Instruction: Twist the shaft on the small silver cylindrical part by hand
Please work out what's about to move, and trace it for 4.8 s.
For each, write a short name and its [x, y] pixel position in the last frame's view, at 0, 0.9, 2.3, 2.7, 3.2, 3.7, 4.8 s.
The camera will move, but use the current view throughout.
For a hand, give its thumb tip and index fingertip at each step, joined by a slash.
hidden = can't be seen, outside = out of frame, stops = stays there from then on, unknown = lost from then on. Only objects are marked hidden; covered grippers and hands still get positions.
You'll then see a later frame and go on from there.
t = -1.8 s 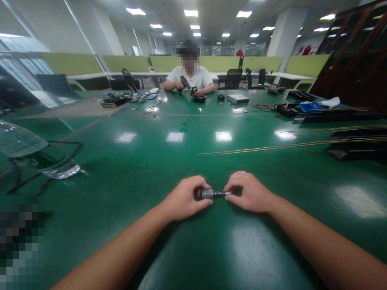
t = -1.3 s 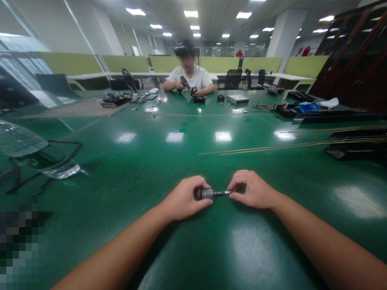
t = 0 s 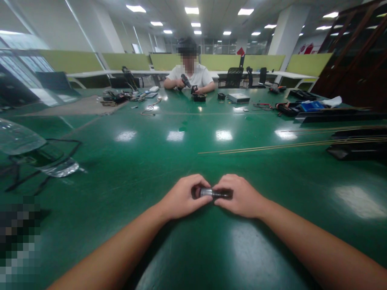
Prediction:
right hand: [216, 203]/[213, 195] [216, 199]/[215, 196] [224, 197]/[224, 196] [231, 196]/[229, 194] [225, 197]/[226, 195] [216, 203]/[214, 195] [218, 200]/[217, 198]

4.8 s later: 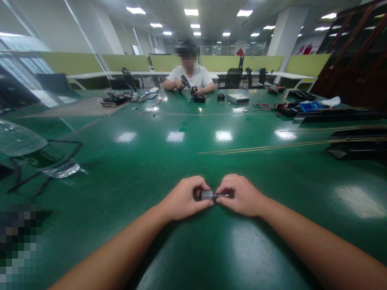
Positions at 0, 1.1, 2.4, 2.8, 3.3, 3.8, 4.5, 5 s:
right hand: [219, 200]/[218, 198] [230, 199]/[230, 197] [217, 200]/[215, 196] [218, 199]/[216, 196] [221, 198]/[220, 196] [226, 198]/[225, 196] [236, 196]/[235, 193] [214, 197]/[213, 196]

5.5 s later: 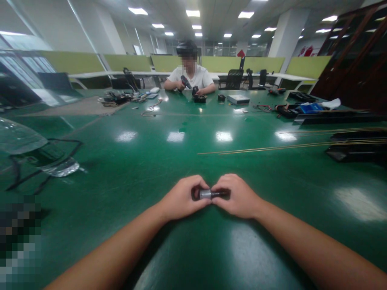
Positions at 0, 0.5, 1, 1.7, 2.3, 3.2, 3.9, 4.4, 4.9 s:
right hand: [214, 201]/[212, 196] [215, 199]/[214, 198] [218, 200]/[218, 198] [225, 199]/[225, 198] [235, 193]/[235, 191] [210, 199]/[210, 196] [212, 199]/[210, 196] [213, 199]/[212, 197] [216, 199]/[215, 198]

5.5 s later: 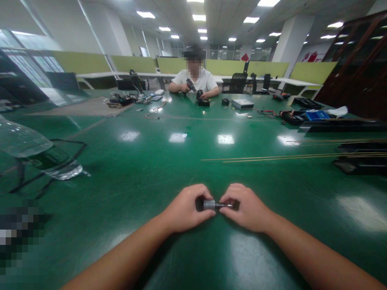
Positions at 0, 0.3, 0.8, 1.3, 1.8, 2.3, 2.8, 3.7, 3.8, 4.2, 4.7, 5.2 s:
right hand: [222, 211]/[223, 208] [225, 210]/[225, 208] [230, 210]/[229, 208] [237, 209]/[237, 207] [224, 206]/[224, 206] [236, 206]/[231, 202] [219, 207]/[218, 200] [221, 209]/[220, 208] [220, 209]/[220, 208] [220, 210]/[219, 208] [221, 210]/[222, 208] [223, 210]/[223, 208]

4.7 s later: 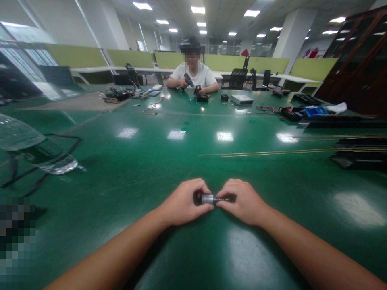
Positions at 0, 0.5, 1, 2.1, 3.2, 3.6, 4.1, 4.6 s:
right hand: [218, 203]/[218, 202] [220, 204]/[220, 202] [223, 203]/[223, 202] [237, 200]/[236, 198] [216, 204]/[215, 200] [217, 203]/[215, 202] [219, 204]/[217, 202] [222, 204]/[220, 202]

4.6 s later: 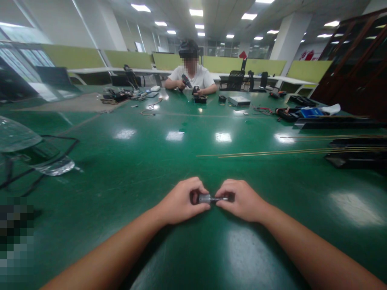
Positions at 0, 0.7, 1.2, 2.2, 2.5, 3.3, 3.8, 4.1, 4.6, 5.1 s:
right hand: [218, 204]/[217, 202] [223, 203]/[222, 202] [226, 203]/[226, 201] [232, 202]/[231, 201] [213, 203]/[212, 201] [215, 207]/[214, 204] [214, 206]/[214, 204] [215, 207]/[216, 206] [219, 208]/[219, 206] [225, 208]/[225, 206]

